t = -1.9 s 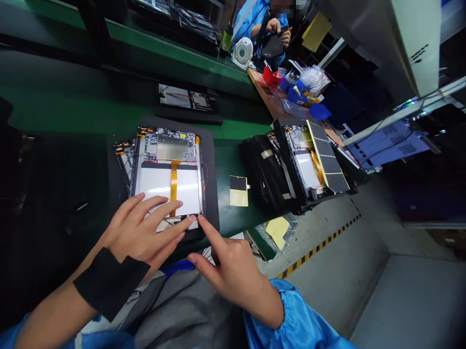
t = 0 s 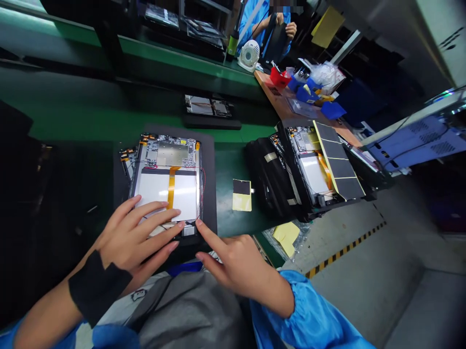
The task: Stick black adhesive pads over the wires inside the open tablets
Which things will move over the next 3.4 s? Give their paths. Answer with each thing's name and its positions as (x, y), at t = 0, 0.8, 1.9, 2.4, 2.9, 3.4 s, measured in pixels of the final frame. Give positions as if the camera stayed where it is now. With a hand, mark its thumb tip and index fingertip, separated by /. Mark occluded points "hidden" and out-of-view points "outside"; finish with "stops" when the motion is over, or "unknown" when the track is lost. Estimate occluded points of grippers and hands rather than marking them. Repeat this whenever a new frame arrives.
black adhesive pad: hidden (160, 322) (238, 212) (219, 197) (215, 196) (207, 188)
right hand: (198, 253)/(196, 220) (155, 327)/(140, 319) (243, 221)/(245, 214) (216, 206)/(218, 195) (213, 204)/(214, 199) (201, 194)/(208, 191)

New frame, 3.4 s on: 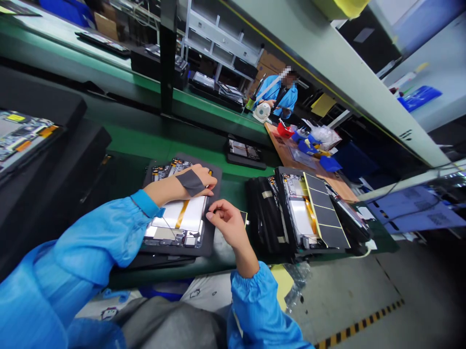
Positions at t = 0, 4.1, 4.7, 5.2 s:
open tablet on black foam mat: (245, 151) (233, 118) (171, 205) (171, 205)
left hand: (211, 192)/(204, 191) (137, 183)/(143, 175) (142, 241)/(146, 221) (160, 238)/(170, 233)
right hand: (203, 213)/(209, 213) (238, 133)/(241, 129) (204, 192)/(213, 176) (202, 240)/(193, 241)

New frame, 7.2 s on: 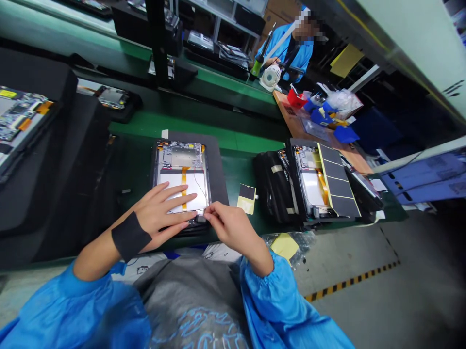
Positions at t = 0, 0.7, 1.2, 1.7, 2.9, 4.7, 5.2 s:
black adhesive pad: hidden hidden (168, 251) (186, 228) (205, 212) (209, 221) hidden
right hand: (206, 216)/(205, 219) (214, 214)/(206, 210) (160, 248)/(146, 249) (189, 220)/(193, 223) (223, 217)/(209, 214) (210, 235)/(203, 217) (162, 250)/(160, 261)

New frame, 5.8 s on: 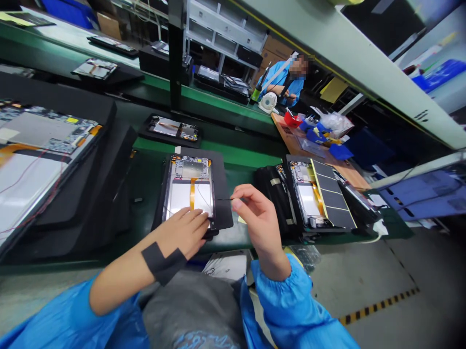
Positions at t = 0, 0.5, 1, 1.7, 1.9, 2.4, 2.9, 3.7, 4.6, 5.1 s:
black adhesive pad: (225, 200) (229, 202) (216, 202) (214, 202) (210, 201) (215, 201) (213, 197) (213, 195) (208, 193) (215, 190)
left hand: (204, 233)/(209, 223) (214, 189)/(207, 192) (216, 179)/(210, 187) (213, 178)/(208, 179) (212, 175)/(210, 176) (213, 190)/(211, 195) (212, 182)/(213, 187) stops
right hand: (231, 201)/(230, 204) (230, 213)/(233, 203) (215, 219)/(217, 204) (214, 222)/(216, 203) (209, 224)/(210, 203) (215, 220)/(220, 201) (213, 220)/(218, 198) (214, 216)/(217, 197) (207, 216)/(210, 193) (219, 203)/(222, 190)

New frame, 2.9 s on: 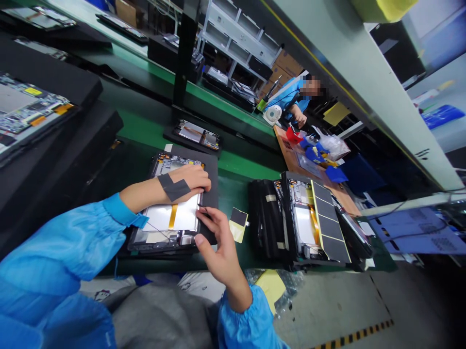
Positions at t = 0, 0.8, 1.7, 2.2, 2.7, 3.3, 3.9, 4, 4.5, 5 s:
left hand: (202, 189)/(202, 194) (206, 190)/(198, 190) (201, 192)/(200, 192) (203, 189)/(202, 190) (205, 184)/(200, 186) (196, 184)/(194, 188) stops
right hand: (196, 237)/(205, 210) (196, 232)/(205, 209) (189, 230)/(197, 203) (206, 216)/(212, 202) (196, 229)/(204, 205) (197, 228)/(204, 205) (199, 230)/(206, 206) (195, 233)/(199, 209) (186, 233)/(188, 205) (193, 231)/(195, 205)

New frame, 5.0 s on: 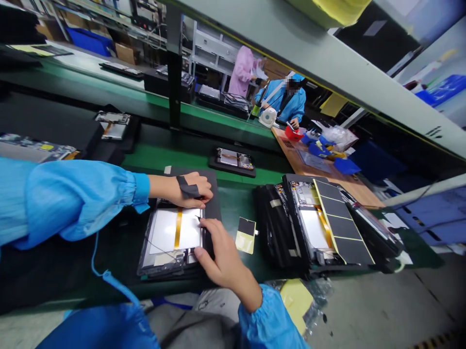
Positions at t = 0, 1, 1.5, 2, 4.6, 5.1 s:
open tablet on black foam mat: (234, 160) (234, 160) (234, 160) (234, 160) (241, 142) (194, 220)
black adhesive pad: (199, 220) (203, 211) hidden hidden hidden hidden
left hand: (203, 206)/(198, 204) (203, 201)/(198, 203) (203, 203)/(197, 203) (162, 216)/(157, 201) (143, 230)/(141, 211) (120, 295)/(122, 269)
right hand: (196, 249)/(196, 223) (204, 216)/(201, 216) (190, 248)/(194, 227) (211, 236)/(210, 224) (261, 125)/(261, 129) (201, 195)/(194, 181)

